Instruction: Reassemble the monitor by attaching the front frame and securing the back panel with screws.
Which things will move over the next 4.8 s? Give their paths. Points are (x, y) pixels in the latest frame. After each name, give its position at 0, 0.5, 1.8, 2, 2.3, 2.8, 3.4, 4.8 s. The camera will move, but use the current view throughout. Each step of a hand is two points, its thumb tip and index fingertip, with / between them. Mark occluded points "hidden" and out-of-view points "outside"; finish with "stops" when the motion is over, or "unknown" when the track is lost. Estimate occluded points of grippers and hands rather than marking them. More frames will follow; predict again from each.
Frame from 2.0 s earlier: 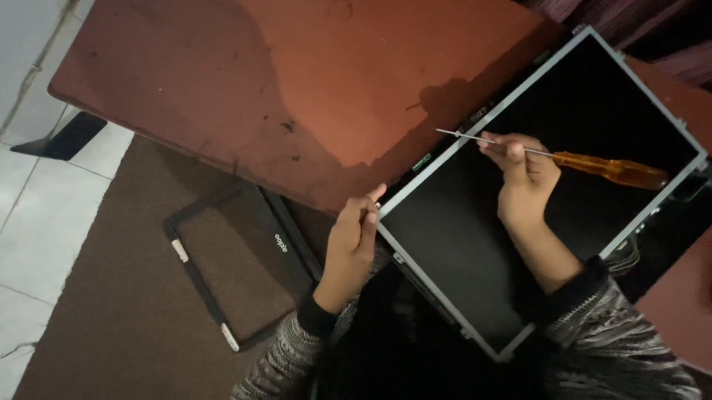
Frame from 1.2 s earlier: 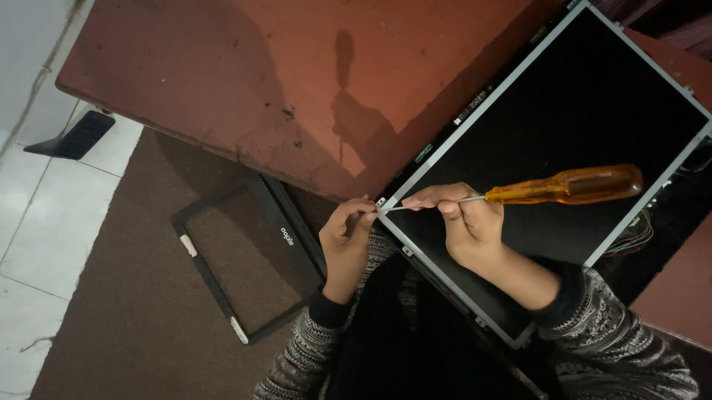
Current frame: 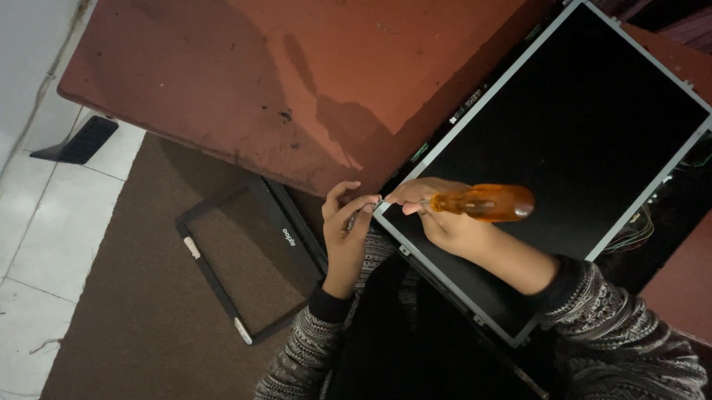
orange-handled screwdriver: (467, 202) (434, 201) (413, 199) (419, 198) (424, 201) (412, 200) (417, 217) hidden
left hand: (370, 202)/(380, 195) (382, 198)/(382, 192) (379, 199)/(380, 204) (384, 211)/(380, 200) (378, 203)/(382, 201) (391, 205)/(378, 198) (386, 191)/(383, 206) (379, 204)/(382, 208)
right hand: (387, 203)/(392, 200) (379, 207)/(391, 206) (377, 209)/(374, 188) (381, 212)/(395, 208) (380, 213)/(377, 209) (392, 197)/(406, 215) (382, 203)/(398, 223) (432, 221)/(409, 211)

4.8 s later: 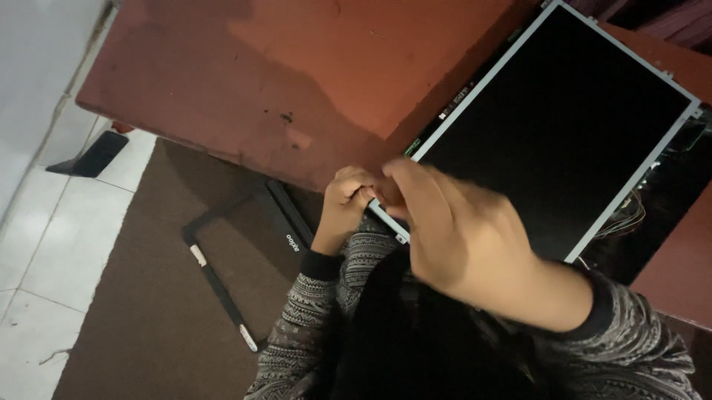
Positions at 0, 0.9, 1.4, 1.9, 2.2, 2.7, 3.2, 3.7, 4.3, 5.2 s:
orange-handled screwdriver: hidden (644, 87) (589, 116) (512, 85) (522, 113) (520, 164) (492, 102) (373, 100) (405, 104) (425, 118)
LCD screen with black back panel: (536, 161) (539, 168) (533, 179) (555, 172) (556, 176) (554, 167) (539, 180) (523, 179) (531, 189) (531, 189)
left hand: (373, 188)/(377, 196) (394, 140)/(407, 122) (424, 200)/(407, 154) (507, 333)/(521, 313) (395, 146)/(369, 131) (394, 120)/(371, 83) (380, 203)/(361, 178) (375, 211)/(357, 186) (366, 217)/(352, 200) (336, 183)/(325, 185)
right hand: (414, 185)/(393, 176) outside/(696, 126) (638, 148)/(625, 132) (555, 97)/(564, 79) (579, 125)/(574, 111) (588, 129)/(559, 132) (517, 75)/(515, 73) (385, 88)/(381, 94) (433, 89)/(427, 88) (455, 92)/(443, 93)

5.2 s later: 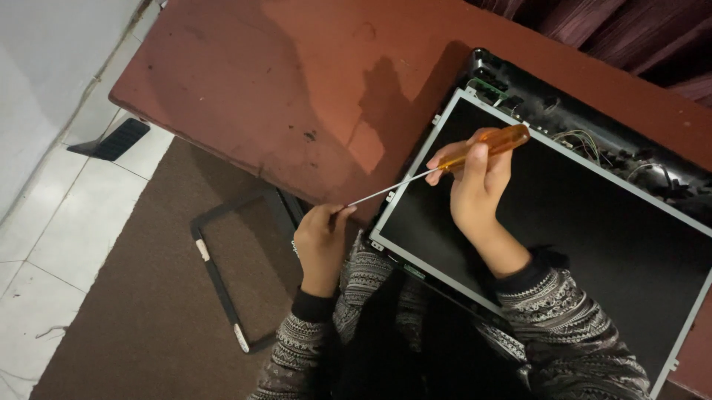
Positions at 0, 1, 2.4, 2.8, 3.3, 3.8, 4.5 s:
orange-handled screwdriver: (451, 164) (448, 201) (447, 248) (443, 254) (441, 274) stops
left hand: (352, 209)/(341, 210) (363, 222)/(344, 225) (382, 245)/(383, 242) (385, 248)/(383, 244) (385, 250)/(383, 244) (382, 252)/(374, 239) (380, 250)/(359, 233)
right hand: (485, 146)/(471, 143) (467, 201)/(456, 184) (418, 275)/(420, 229) (402, 279)/(411, 236) (405, 284)/(414, 241) stops

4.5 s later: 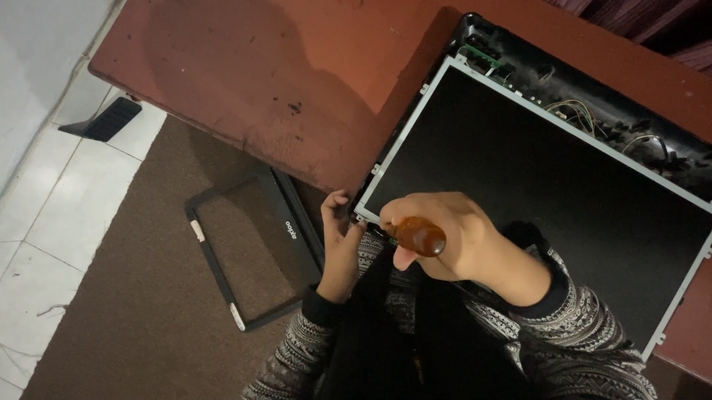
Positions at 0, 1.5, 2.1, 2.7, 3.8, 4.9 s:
orange-handled screwdriver: (415, 234) (401, 167) (407, 214) (406, 231) (381, 227) (372, 230)
left hand: (365, 223)/(345, 205) (366, 223)/(360, 219) (364, 215)/(364, 220) (355, 215)/(364, 221) (361, 215)/(361, 225) (368, 211)/(386, 196)
right hand: (382, 244)/(390, 198) (371, 199)/(385, 218) (358, 232)/(377, 220) (353, 234)/(376, 225) (364, 225)/(380, 223) (371, 226)/(388, 216)

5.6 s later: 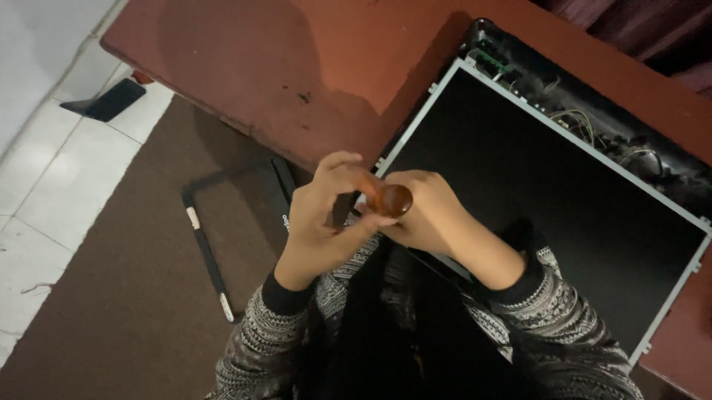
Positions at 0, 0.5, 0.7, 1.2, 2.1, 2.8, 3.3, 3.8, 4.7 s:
orange-handled screwdriver: (389, 201) (388, 203) (384, 224) (381, 204) (482, 139) (502, 147) (491, 173) (488, 182) (444, 172)
left hand: (395, 218)/(380, 189) (393, 228)/(388, 193) (374, 198)/(405, 163) (351, 194)/(373, 152) (303, 128)/(301, 127) (358, 172)/(366, 178) (361, 171)/(367, 178) (359, 173)/(367, 179) (363, 195)/(368, 193)
right hand: (373, 215)/(396, 211) (372, 211)/(378, 215) (383, 230)/(384, 221) (368, 213)/(390, 214) (419, 116)/(405, 112) (427, 157)/(410, 165) (414, 171)/(401, 170) (408, 184)/(398, 180) (370, 185)/(377, 193)

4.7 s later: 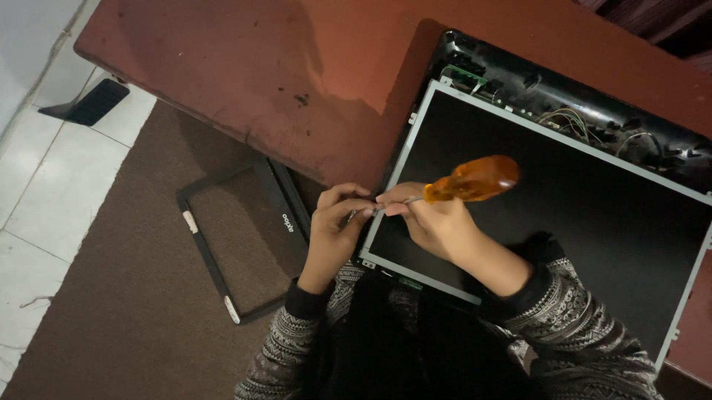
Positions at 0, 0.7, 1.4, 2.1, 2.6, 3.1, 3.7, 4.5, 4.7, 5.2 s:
orange-handled screwdriver: (458, 184) (440, 218) (416, 198) (407, 218) (411, 196) (408, 208) (409, 214) (414, 229) (421, 223) (434, 212)
left hand: (370, 208)/(376, 206) (382, 211)/(382, 209) (380, 208)/(384, 213) (387, 213)/(384, 214) (365, 214)/(370, 192) (409, 230)/(451, 221) (432, 195)/(451, 165) (383, 218)/(376, 210) (372, 216)/(376, 213) (375, 206)/(383, 211)
right hand: (380, 200)/(387, 207) (373, 209)/(397, 219) (383, 219)/(371, 209) (382, 221)/(379, 201) (385, 213)/(387, 216) (397, 205)/(394, 188) (433, 233)/(376, 219) (437, 233)/(394, 197) (376, 249)/(444, 225) (413, 223)/(423, 200)

